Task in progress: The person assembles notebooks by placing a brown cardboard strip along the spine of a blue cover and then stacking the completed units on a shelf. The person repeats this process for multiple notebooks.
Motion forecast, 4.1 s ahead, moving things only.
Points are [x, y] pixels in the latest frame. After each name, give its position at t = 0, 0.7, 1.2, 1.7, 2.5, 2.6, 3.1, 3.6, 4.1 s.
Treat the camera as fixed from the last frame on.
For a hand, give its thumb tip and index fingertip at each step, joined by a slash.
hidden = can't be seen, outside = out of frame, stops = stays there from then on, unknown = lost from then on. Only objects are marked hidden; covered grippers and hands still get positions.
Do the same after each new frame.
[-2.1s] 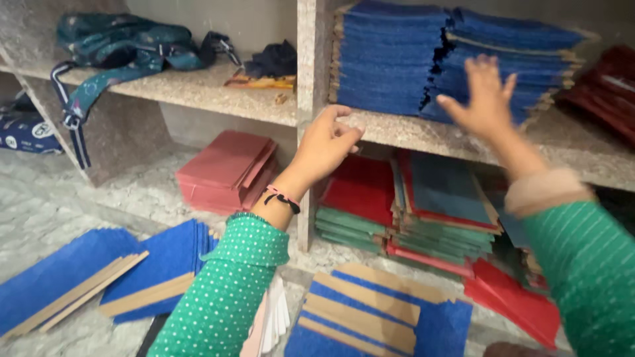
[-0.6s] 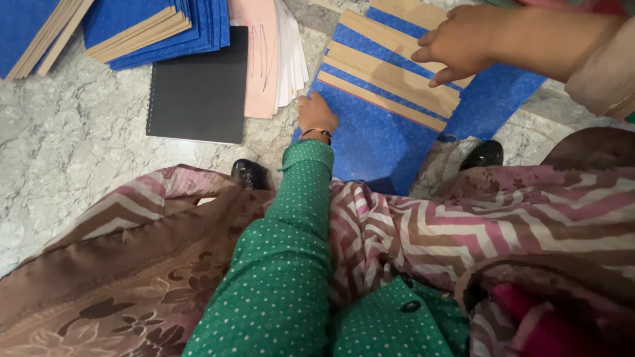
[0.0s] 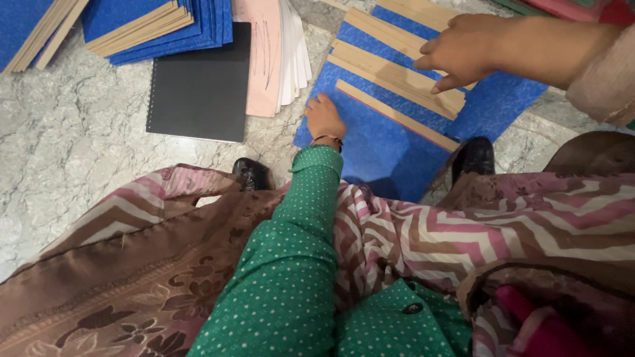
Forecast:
bundle of blue covers with brown spines: [382, 151] [393, 163] [446, 105] [444, 113] [434, 128] [436, 125] [454, 103] [499, 111] hidden
left hand: [335, 119]/[321, 99] [361, 121]/[342, 106] [367, 57]/[367, 65] [340, 101]/[327, 94] [359, 94]/[359, 101] [362, 92]/[364, 99] [367, 47]/[371, 65] [378, 13]/[382, 30] outside
right hand: [439, 93]/[422, 68] [441, 96]/[424, 73] [430, 65]/[435, 55] [424, 82]/[426, 74] [427, 77]/[432, 70] [429, 73]/[437, 66] [459, 43]/[460, 29] [457, 24]/[466, 10] outside

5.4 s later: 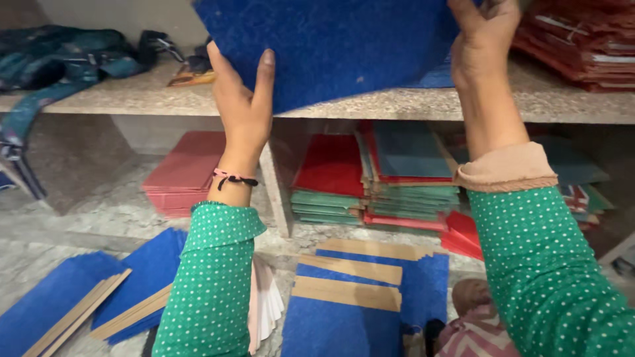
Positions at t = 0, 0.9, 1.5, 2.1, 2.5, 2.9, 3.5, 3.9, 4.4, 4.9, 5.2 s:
bundle of blue covers with brown spines: [332, 42] [380, 45] [351, 56] [329, 20] [319, 49] [317, 71] [347, 111] [329, 54] outside outside outside
left hand: [266, 57]/[234, 40] [306, 97]/[288, 74] [287, 101]/[286, 91] [242, 57]/[257, 51] [277, 71]/[283, 60] [261, 75]/[268, 69] [275, 87]/[285, 83] [268, 65]/[273, 61] [255, 31]/[277, 26] [276, 41]/[290, 33] [288, 45]/[301, 38]
right hand: outside [440, 48]/[454, 31] [425, 63]/[421, 68] [422, 35]/[414, 32] [380, 60]/[356, 57] [458, 59]/[391, 59] [447, 25]/[398, 49] [411, 69]/[361, 57] [441, 14]/[445, 2] outside outside

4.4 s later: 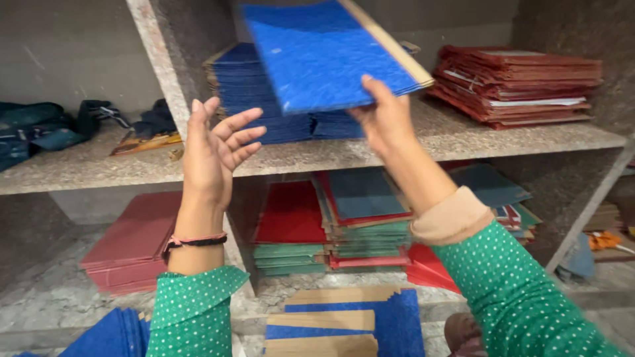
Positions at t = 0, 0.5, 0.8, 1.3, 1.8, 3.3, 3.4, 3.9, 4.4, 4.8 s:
bundle of blue covers with brown spines: [327, 55] [367, 56] [363, 57] [364, 51] [367, 51] hidden hidden hidden hidden hidden
left hand: [195, 104]/[219, 95] [217, 112]/[232, 101] [230, 115]/[243, 105] [224, 118]/[239, 110] [224, 118]/[239, 113] outside outside outside outside outside
right hand: [367, 80]/[369, 69] [389, 49]/[383, 53] [395, 60]/[428, 49] [337, 74]/[347, 47] [333, 88]/[353, 43] [342, 354]/[327, 341] [344, 353]/[330, 340] [345, 349]/[332, 338] [348, 354]/[336, 342] [347, 352]/[333, 343]

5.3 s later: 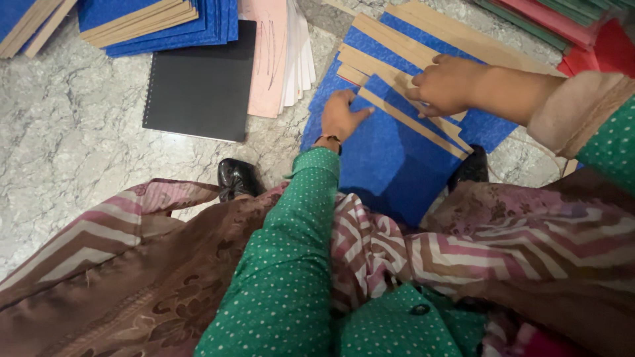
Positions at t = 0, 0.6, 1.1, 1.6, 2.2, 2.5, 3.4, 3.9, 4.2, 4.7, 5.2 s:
bundle of blue covers with brown spines: [397, 157] [397, 164] [401, 158] [399, 141] [422, 67] [443, 56] [435, 69] [439, 62] [436, 66] [455, 40] [454, 51]
left hand: [369, 113]/[352, 103] [365, 116]/[346, 105] [374, 112]/[355, 98] [376, 81]/[371, 79] [372, 23]/[356, 36] [382, 43]/[370, 38] [387, 72]/[382, 63] [393, 67]/[392, 60] [391, 72]/[390, 68] [393, 63]/[398, 56] [397, 70]/[399, 66]
right hand: [426, 116]/[417, 97] [429, 120]/[419, 99] [426, 119]/[418, 101] [418, 97]/[403, 59] [443, 41]/[445, 16] [455, 37]/[453, 21] [432, 63]/[428, 51] [451, 48]/[444, 42] [448, 55]/[443, 47] [467, 28]/[459, 28] [473, 32]/[467, 27]

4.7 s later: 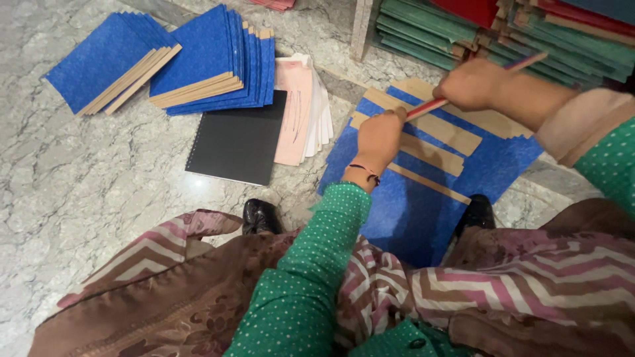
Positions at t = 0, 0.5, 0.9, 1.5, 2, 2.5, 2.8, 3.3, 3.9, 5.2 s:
bundle of blue covers with brown spines: [437, 103] [436, 110] [431, 120] [461, 35] outside hidden hidden hidden hidden hidden
left hand: [394, 121]/[398, 116] [398, 126]/[399, 124] [397, 137]/[396, 134] [390, 89]/[391, 68] outside outside outside outside outside outside
right hand: [452, 98]/[446, 98] [456, 100]/[452, 97] [452, 106]/[450, 99] outside outside outside unknown

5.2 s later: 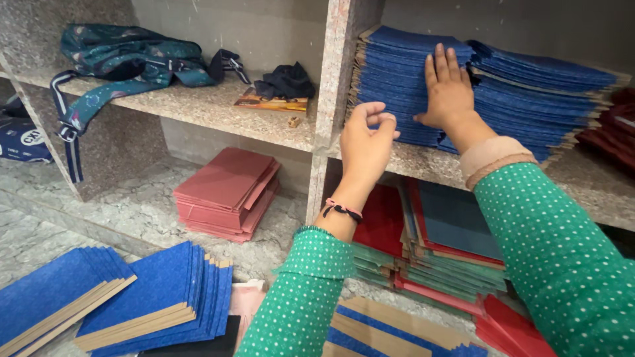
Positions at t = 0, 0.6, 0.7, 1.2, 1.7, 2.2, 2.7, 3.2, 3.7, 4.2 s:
left hand: [390, 117]/[381, 105] [407, 155]/[390, 141] [403, 179]/[387, 162] [353, 310]/[341, 291] outside/[303, 352] outside outside/[319, 356] outside outside outside
right hand: [416, 121]/[430, 55] [393, 187]/[392, 144] [382, 221]/[379, 178] [388, 349]/[363, 302] outside/[381, 334] outside/[386, 346] stops

